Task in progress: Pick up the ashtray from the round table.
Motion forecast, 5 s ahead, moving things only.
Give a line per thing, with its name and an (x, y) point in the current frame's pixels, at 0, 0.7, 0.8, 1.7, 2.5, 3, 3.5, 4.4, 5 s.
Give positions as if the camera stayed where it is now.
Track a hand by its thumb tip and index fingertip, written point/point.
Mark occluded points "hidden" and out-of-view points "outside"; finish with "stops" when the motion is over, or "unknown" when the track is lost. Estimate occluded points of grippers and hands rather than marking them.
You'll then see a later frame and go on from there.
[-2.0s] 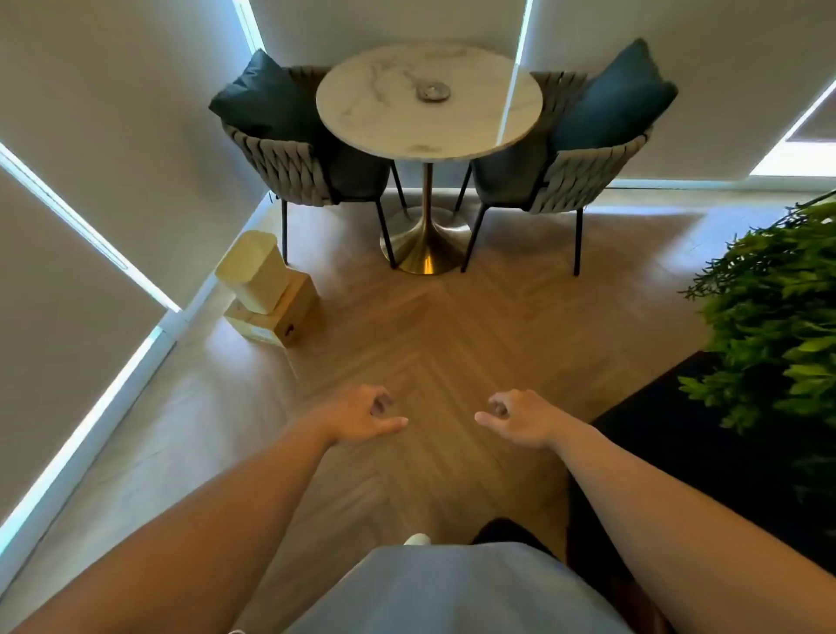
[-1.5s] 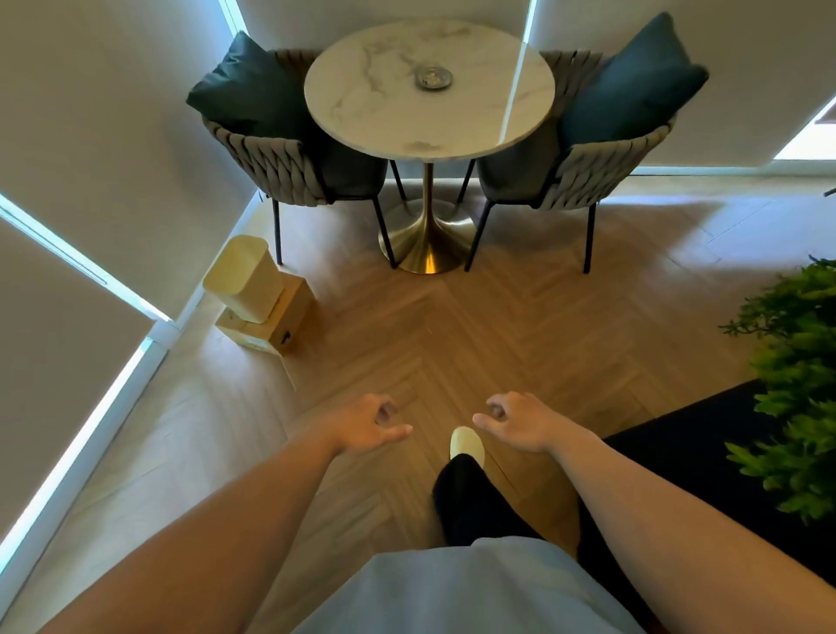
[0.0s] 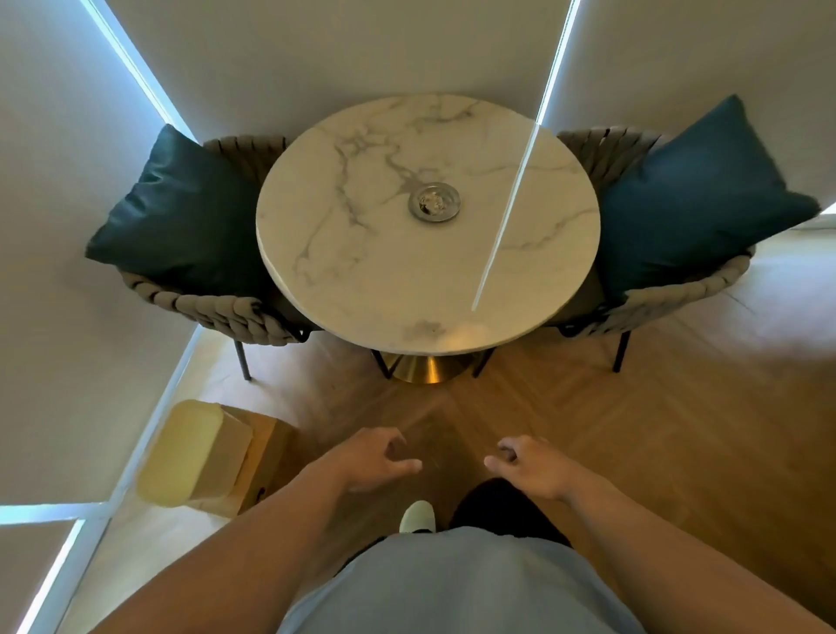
round metal ashtray: (435, 201) (435, 201) (435, 201) (435, 201) (437, 199) (437, 200) (436, 201) (429, 217) (410, 246)
left hand: (420, 464)/(407, 444) (429, 329)/(415, 330) (434, 314)/(418, 318) (417, 215)/(403, 207) (429, 220)/(417, 187) (432, 220)/(418, 186) (433, 219)/(417, 190) (424, 240)/(409, 206) (403, 274)/(388, 232)
right hand: (485, 457)/(497, 440) (478, 326)/(488, 328) (477, 308)/(486, 306) (454, 208)/(467, 204) (449, 221)/(456, 186) (448, 222)/(455, 185) (447, 222)/(454, 186) (440, 242)/(449, 204) (421, 273)/(430, 227)

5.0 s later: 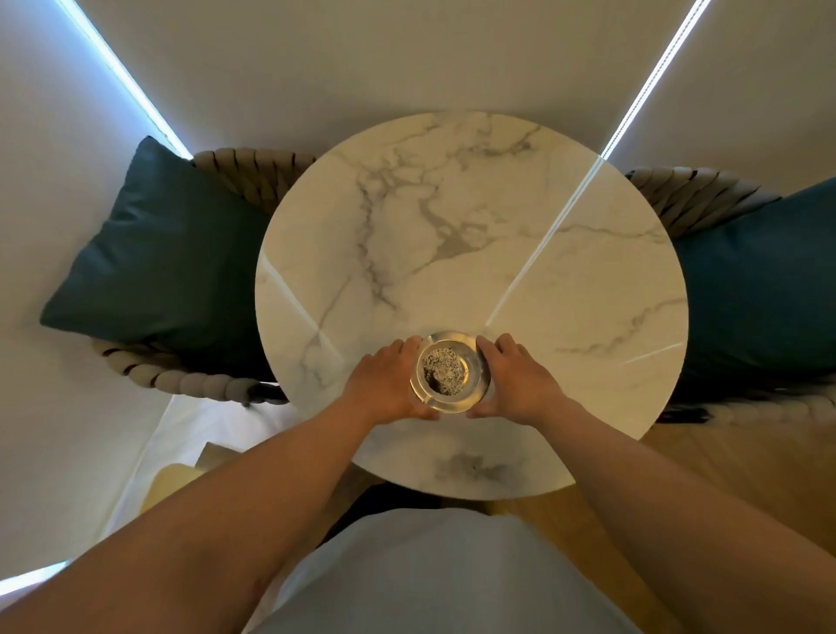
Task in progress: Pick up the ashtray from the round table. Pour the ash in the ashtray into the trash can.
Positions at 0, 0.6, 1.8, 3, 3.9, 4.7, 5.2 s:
round metal ashtray: (449, 371) (436, 480) outside (90, 586) (158, 507) (135, 528) (151, 534)
left hand: (441, 418)/(420, 344) (449, 540)/(401, 450) outside/(101, 628) (121, 613)/(54, 596) (174, 543)/(121, 553) stops
right hand: (465, 418)/(476, 341) (468, 531)/(451, 428) outside/(153, 563) (119, 543)/(117, 537) (173, 486)/(169, 482) (160, 511)/(157, 509) (176, 515)/(170, 510)

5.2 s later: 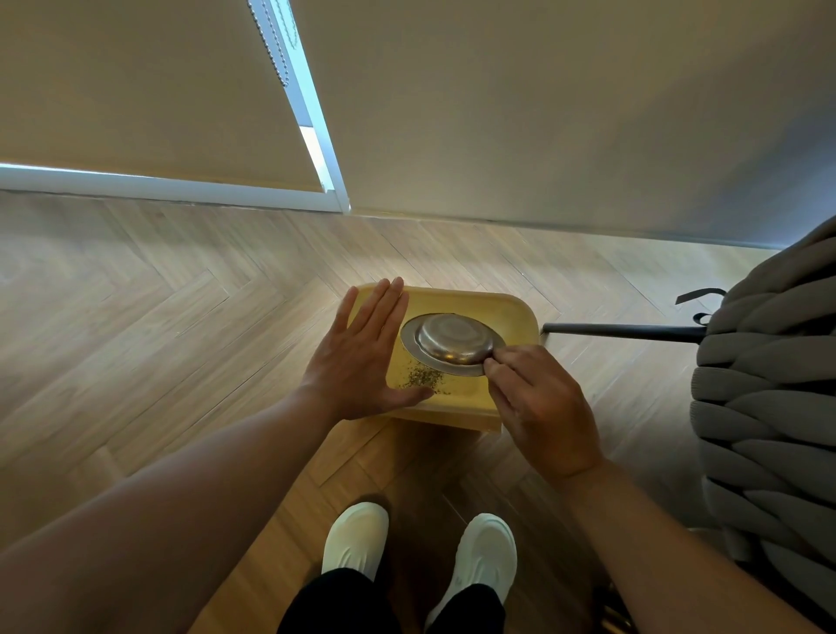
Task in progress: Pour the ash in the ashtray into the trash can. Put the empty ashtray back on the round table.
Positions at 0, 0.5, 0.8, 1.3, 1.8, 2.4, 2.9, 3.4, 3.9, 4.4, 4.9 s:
round metal ashtray: (453, 342) (457, 343) (462, 342) (485, 337) (477, 336) (455, 345) (449, 343) (447, 350) (452, 355) (485, 413) hidden
left hand: (433, 387)/(399, 295) (432, 388)/(399, 296) (434, 389)/(401, 297) (433, 387)/(402, 302) (437, 398)/(413, 295) (441, 398)/(420, 295) (435, 396)/(417, 296) (437, 406)/(414, 304) (443, 441)/(411, 295) outside/(399, 256) unknown
right hand: (491, 378)/(492, 358) (497, 380)/(497, 359) (503, 373)/(505, 359) (519, 355)/(518, 344) (515, 351)/(524, 340) (497, 356)/(500, 341) (462, 392)/(480, 317) (458, 405)/(481, 315) (465, 425)/(500, 301) (537, 623)/(605, 286) unknown

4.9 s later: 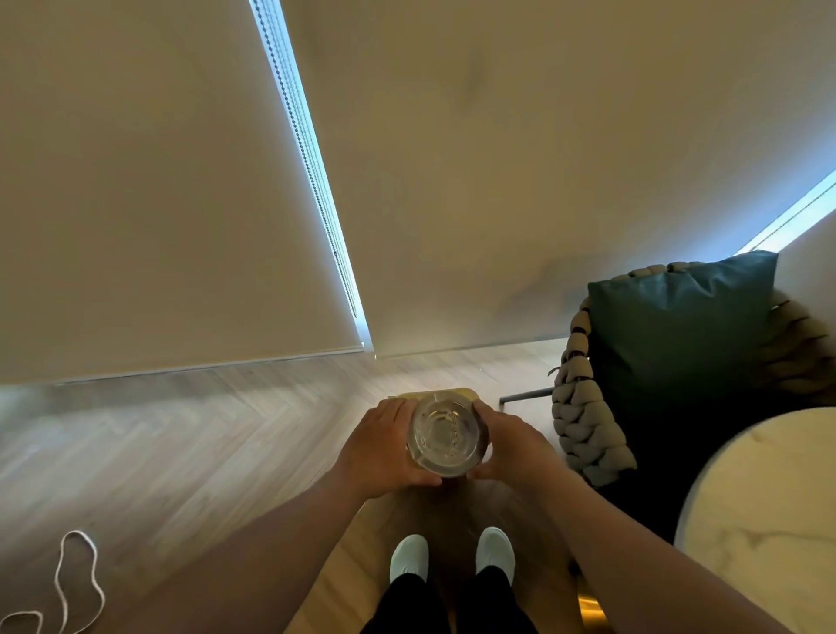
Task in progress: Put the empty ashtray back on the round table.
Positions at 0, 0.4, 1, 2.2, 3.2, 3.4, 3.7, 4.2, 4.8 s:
round metal ashtray: (447, 433) (450, 451) (464, 464) outside outside outside outside outside outside
left hand: (449, 480)/(427, 403) (450, 505)/(426, 420) (457, 510)/(449, 427) outside outside outside outside outside outside
right hand: (463, 475)/(468, 405) (468, 500)/(472, 426) (471, 504)/(489, 437) outside outside outside outside outside outside

